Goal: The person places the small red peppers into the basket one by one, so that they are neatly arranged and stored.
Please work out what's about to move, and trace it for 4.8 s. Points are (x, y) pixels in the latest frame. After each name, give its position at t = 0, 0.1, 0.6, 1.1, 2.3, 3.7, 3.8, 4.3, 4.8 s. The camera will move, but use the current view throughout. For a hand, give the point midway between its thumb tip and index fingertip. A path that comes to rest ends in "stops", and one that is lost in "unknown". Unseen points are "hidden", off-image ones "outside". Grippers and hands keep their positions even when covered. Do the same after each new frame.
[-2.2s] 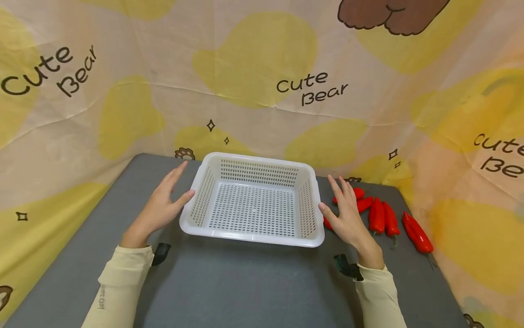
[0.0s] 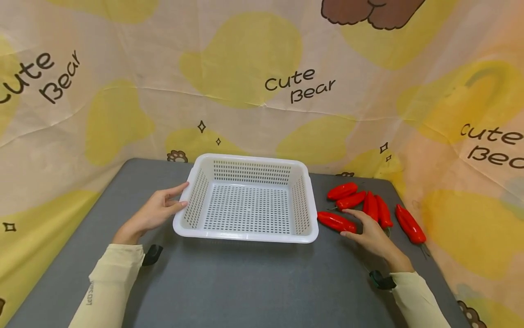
small red pepper: (337, 222) (337, 222) (338, 223) (339, 221) (359, 201) (317, 168) (311, 163) (271, 157) (235, 166)
right hand: (340, 222) (339, 223) (344, 226) (347, 224) (369, 194) (325, 148) (317, 145) (267, 148) (231, 159)

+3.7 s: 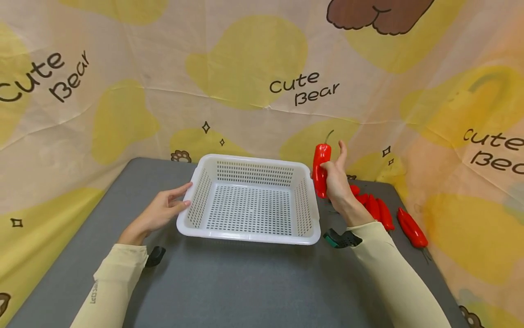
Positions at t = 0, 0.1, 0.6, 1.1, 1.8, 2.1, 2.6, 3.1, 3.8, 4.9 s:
small red pepper: (321, 169) (315, 165) (276, 158) (240, 167) (219, 188) (217, 197) (212, 207) stops
right hand: (328, 150) (320, 147) (271, 149) (234, 160) (213, 181) (211, 190) (210, 200) (208, 206) (212, 202) (246, 184)

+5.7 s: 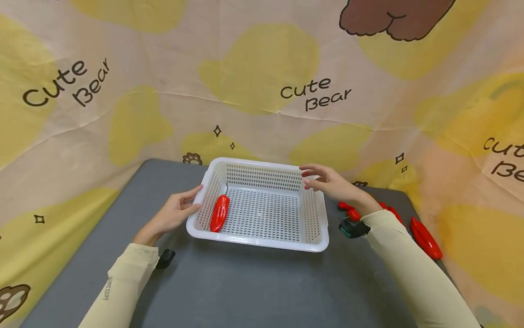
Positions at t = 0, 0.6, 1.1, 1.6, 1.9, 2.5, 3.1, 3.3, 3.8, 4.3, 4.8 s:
right hand: (299, 176) (329, 180) (345, 183) (358, 186) (353, 185) (335, 191) (342, 195) (338, 198) (335, 194) (337, 192) (338, 188)

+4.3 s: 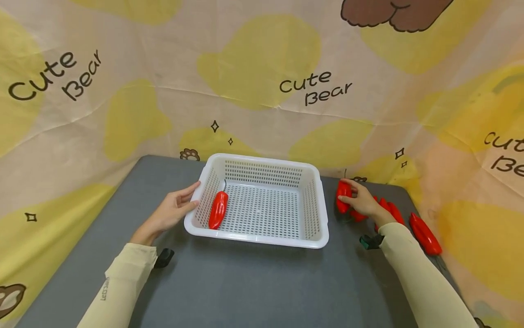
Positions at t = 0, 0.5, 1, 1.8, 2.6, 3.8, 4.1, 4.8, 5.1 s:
small red pepper: (343, 196) (345, 193) (340, 183) (314, 163) (280, 162) (249, 171) (243, 178) (241, 189) (239, 194)
right hand: (337, 189) (338, 185) (333, 175) (308, 155) (275, 153) (244, 162) (237, 169) (234, 182) (232, 186)

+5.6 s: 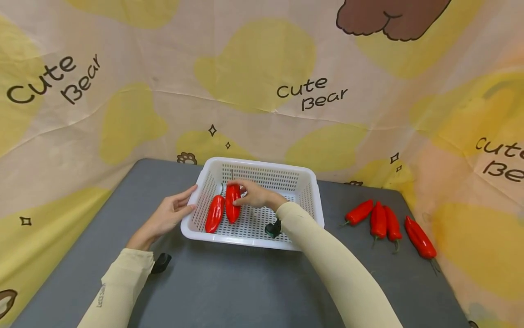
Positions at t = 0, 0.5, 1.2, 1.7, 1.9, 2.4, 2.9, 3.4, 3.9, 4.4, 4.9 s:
small red pepper: (232, 203) (230, 213) stops
small red pepper: (359, 212) (359, 212) (359, 212) (359, 212) (359, 212) (359, 212) (359, 212) (359, 212) (359, 212) (360, 211) (343, 203)
right hand: (227, 194) (225, 205) (226, 208) (237, 194) (244, 192) (264, 192) (293, 187) (319, 183) (338, 195) (356, 208) (348, 209)

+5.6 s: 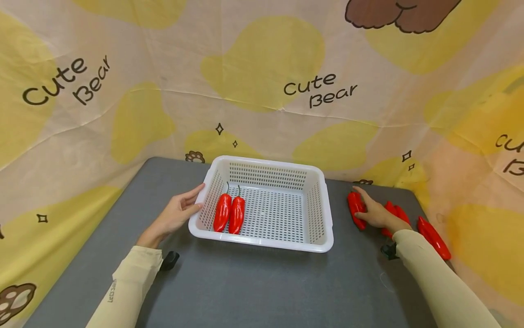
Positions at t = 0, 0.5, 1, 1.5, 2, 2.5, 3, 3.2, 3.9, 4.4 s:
small red pepper: (357, 210) (359, 200) (349, 184) (335, 177) (319, 171) (298, 167) (277, 177) (270, 184) (255, 209) (249, 216)
right hand: (351, 201) (352, 192) (343, 178) (329, 172) (312, 165) (292, 160) (269, 168) (262, 175) (250, 203) (244, 210)

